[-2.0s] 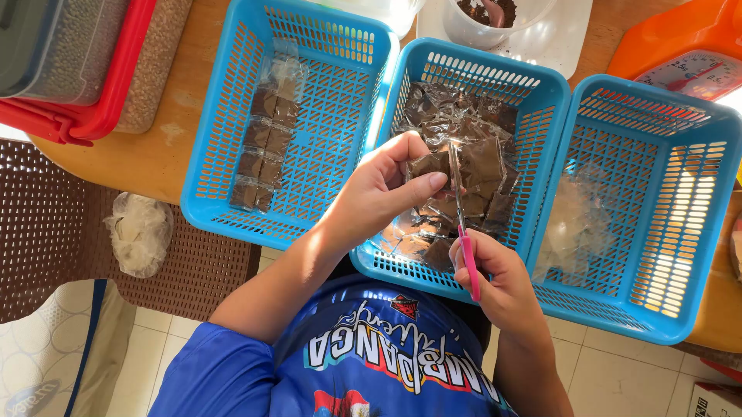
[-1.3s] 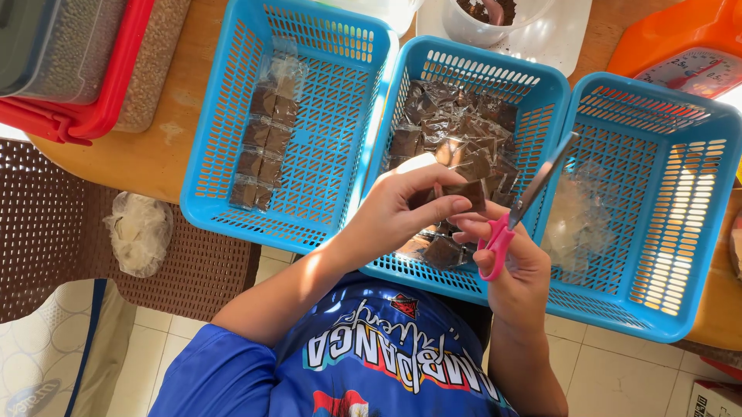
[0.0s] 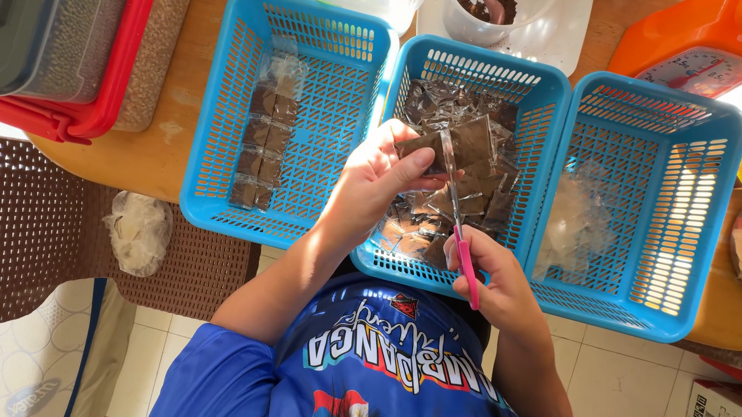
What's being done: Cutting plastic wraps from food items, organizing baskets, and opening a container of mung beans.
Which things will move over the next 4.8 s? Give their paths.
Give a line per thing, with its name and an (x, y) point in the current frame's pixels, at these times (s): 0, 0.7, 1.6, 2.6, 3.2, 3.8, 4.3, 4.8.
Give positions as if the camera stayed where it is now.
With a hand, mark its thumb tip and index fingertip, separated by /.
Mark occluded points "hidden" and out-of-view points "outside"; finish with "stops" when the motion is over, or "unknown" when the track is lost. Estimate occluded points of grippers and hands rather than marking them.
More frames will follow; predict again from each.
pink-handled scissors: (460, 232) (461, 227) (463, 224) (545, 200) (460, 240) (464, 224) stops
strip of brown sachets: (445, 147) (448, 152) (429, 163) (469, 190) (453, 139) (462, 150) stops
left hand: (433, 151)/(433, 149) (439, 154)/(436, 154) (442, 160)/(439, 163) (450, 189)/(452, 186) (427, 146)/(429, 147) (445, 155)/(443, 153) (447, 153)/(448, 152) (444, 161)/(443, 157)
right hand: (450, 281)/(449, 270) (450, 263)/(455, 273) (454, 257)/(459, 273) (508, 238)/(491, 222) (444, 299)/(452, 270) (450, 270)/(461, 272) (456, 269)/(465, 278) (453, 267)/(468, 281)

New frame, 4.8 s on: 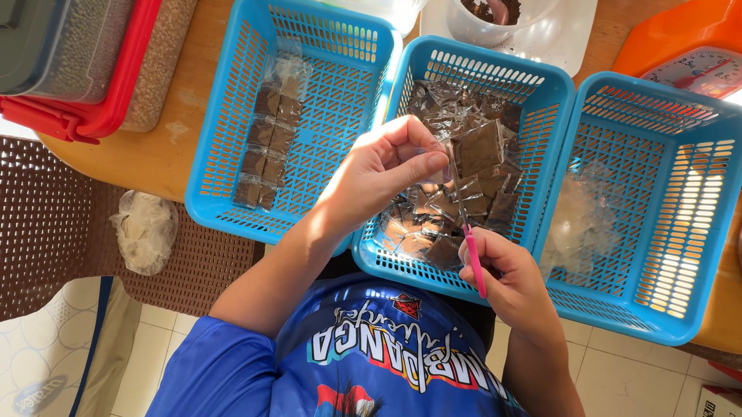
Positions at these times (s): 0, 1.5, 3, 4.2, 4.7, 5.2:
pink-handled scissors: (466, 226) (466, 229) (617, 208) (543, 200) (468, 243) (468, 232)
strip of brown sachets: (464, 152) (456, 169) hidden hidden hidden hidden
strip of brown sachets: (262, 133) (262, 133) (255, 139) (452, 192) (428, 138) (439, 158)
left hand: (445, 159)/(445, 156) (452, 182)/(444, 177) (256, 146)/(254, 140) (445, 199)/(445, 194) (425, 152)/(412, 156) (440, 171)/(432, 173)
right hand: (455, 266)/(470, 281) (456, 267)/(467, 283) (603, 236)/(605, 240) (491, 237)/(476, 223) (472, 315)/(455, 279) (461, 291)/(461, 279)

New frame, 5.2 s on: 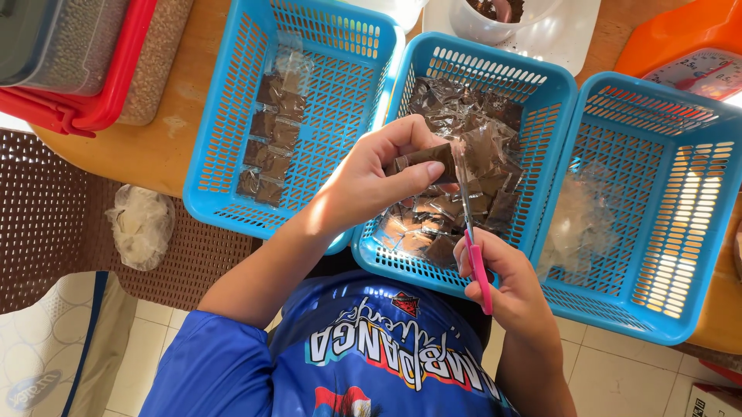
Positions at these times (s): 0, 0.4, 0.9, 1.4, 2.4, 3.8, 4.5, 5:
pink-handled scissors: (470, 232) (470, 229) (469, 228) (469, 229) (541, 210) (467, 232) stops
strip of brown sachets: (446, 158) (447, 160) (446, 161) (427, 175) (464, 199) (449, 161) (455, 162) (456, 166)
left hand: (444, 171)/(436, 172) (444, 172)/(434, 172) (440, 170)/(428, 171) (441, 180)/(430, 180) (462, 210)/(467, 187) (447, 174)/(442, 172) (450, 181)/(445, 178) (450, 182)/(446, 179)
right hand: (462, 290)/(461, 278) (462, 283)/(464, 280) (458, 275)/(467, 284) (459, 275)/(468, 284) (503, 246)/(488, 217) (459, 290)/(462, 277) stops

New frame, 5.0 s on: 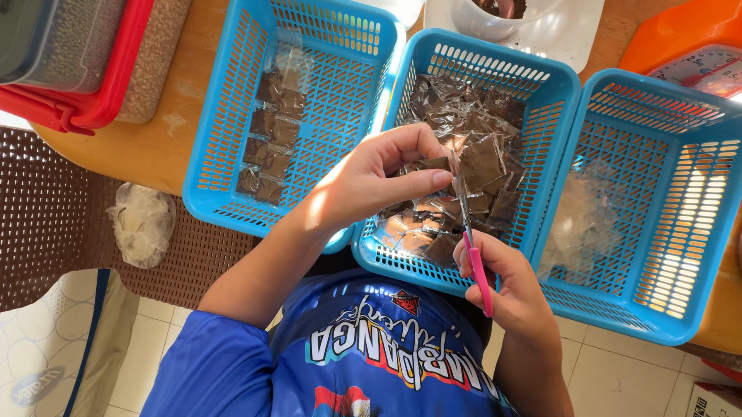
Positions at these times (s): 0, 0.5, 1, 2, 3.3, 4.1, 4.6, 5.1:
pink-handled scissors: (468, 232) (467, 229) (467, 229) (562, 209) (472, 225) stops
strip of brown sachets: (457, 166) (456, 164) (455, 169) (478, 200) (454, 152) (456, 156) (454, 159) (438, 165)
left hand: (451, 182)/(447, 178) (449, 181)/(446, 176) (446, 184)/(441, 179) (458, 210)/(455, 196) (449, 158)/(446, 160) (448, 167)/(442, 165) (455, 167)/(449, 169) (445, 170)/(439, 165)
right hand: (464, 292)/(461, 277) (457, 277)/(466, 282) (458, 278)/(469, 287) (521, 247)/(505, 214) (458, 268)/(464, 268) (456, 264)/(468, 275) (458, 262)/(469, 274) (463, 264)/(471, 277)

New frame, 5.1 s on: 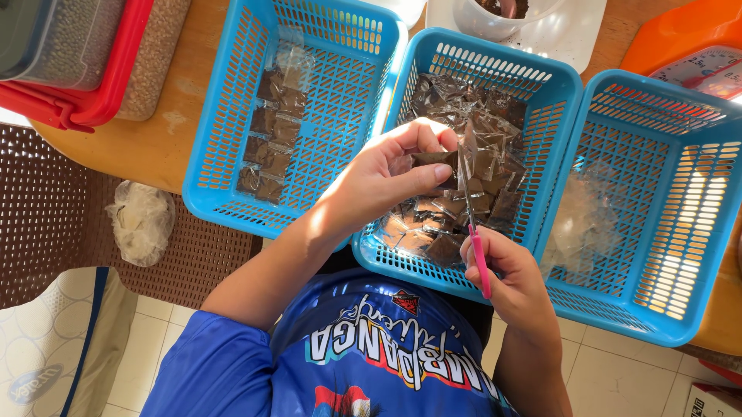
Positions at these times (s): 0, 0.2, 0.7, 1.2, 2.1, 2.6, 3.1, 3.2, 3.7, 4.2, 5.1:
pink-handled scissors: (472, 225) (471, 226) (469, 226) (510, 223) (482, 238) (467, 226) stops
strip of brown sachets: (441, 166) (435, 167) (434, 167) (464, 202) (462, 134) (469, 145) (470, 143) (470, 143) (472, 148) (475, 145) (449, 170)
left hand: (448, 170)/(442, 166) (446, 172)/(438, 172) (444, 173)/(434, 173) (475, 207)/(476, 202) (436, 151)/(436, 155) (441, 158)/(440, 158) (444, 159)/(441, 160) (447, 158)/(442, 161) (452, 163)/(441, 166) (451, 164)/(441, 169) (451, 170)/(441, 172)
right hand: (464, 265)/(472, 277) (462, 266)/(471, 277) (460, 264)/(467, 276) (479, 259)/(470, 228) (460, 305)/(455, 252) (456, 281)/(458, 271) (454, 267)/(463, 276) (454, 266)/(463, 277) (452, 265)/(466, 277) (454, 263)/(467, 275) (455, 257)/(465, 272)

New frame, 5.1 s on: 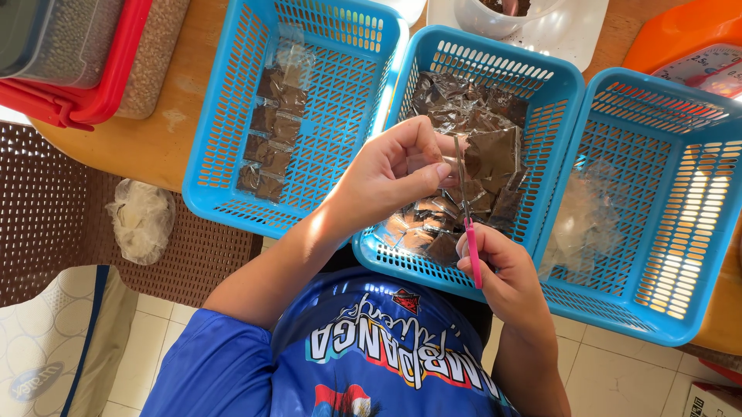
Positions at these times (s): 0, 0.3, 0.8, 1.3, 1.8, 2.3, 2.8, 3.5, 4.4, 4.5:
pink-handled scissors: (468, 220) (509, 218) (605, 207) (599, 201) (653, 209) (516, 213) (527, 192) (512, 199) (467, 230) (467, 230)
strip of brown sachets: (450, 169) (443, 171) (521, 196) (578, 208) hidden hidden hidden hidden hidden hidden
strip of brown sachets: (284, 127) (284, 127) (284, 127) (284, 127) (279, 120) (452, 223) (464, 209) (458, 180) (441, 156) (442, 157)
left hand: (452, 169)/(442, 171) (458, 172)/(448, 175) (442, 206)/(445, 167) (261, 156)/(293, 135) (305, 140)/(291, 136) (433, 216)/(413, 212) (454, 215)/(458, 202) (455, 183)/(462, 173) (445, 153)/(436, 151) (445, 154)/(438, 153)
right hand: (456, 256)/(465, 271) (483, 262)/(475, 259) (554, 243)/(544, 211) (586, 231)/(588, 249) (622, 232)/(603, 230) (504, 268)/(467, 256) (496, 242)/(474, 223) (487, 239)/(476, 216) (452, 275)/(469, 282) (453, 275)/(470, 283)

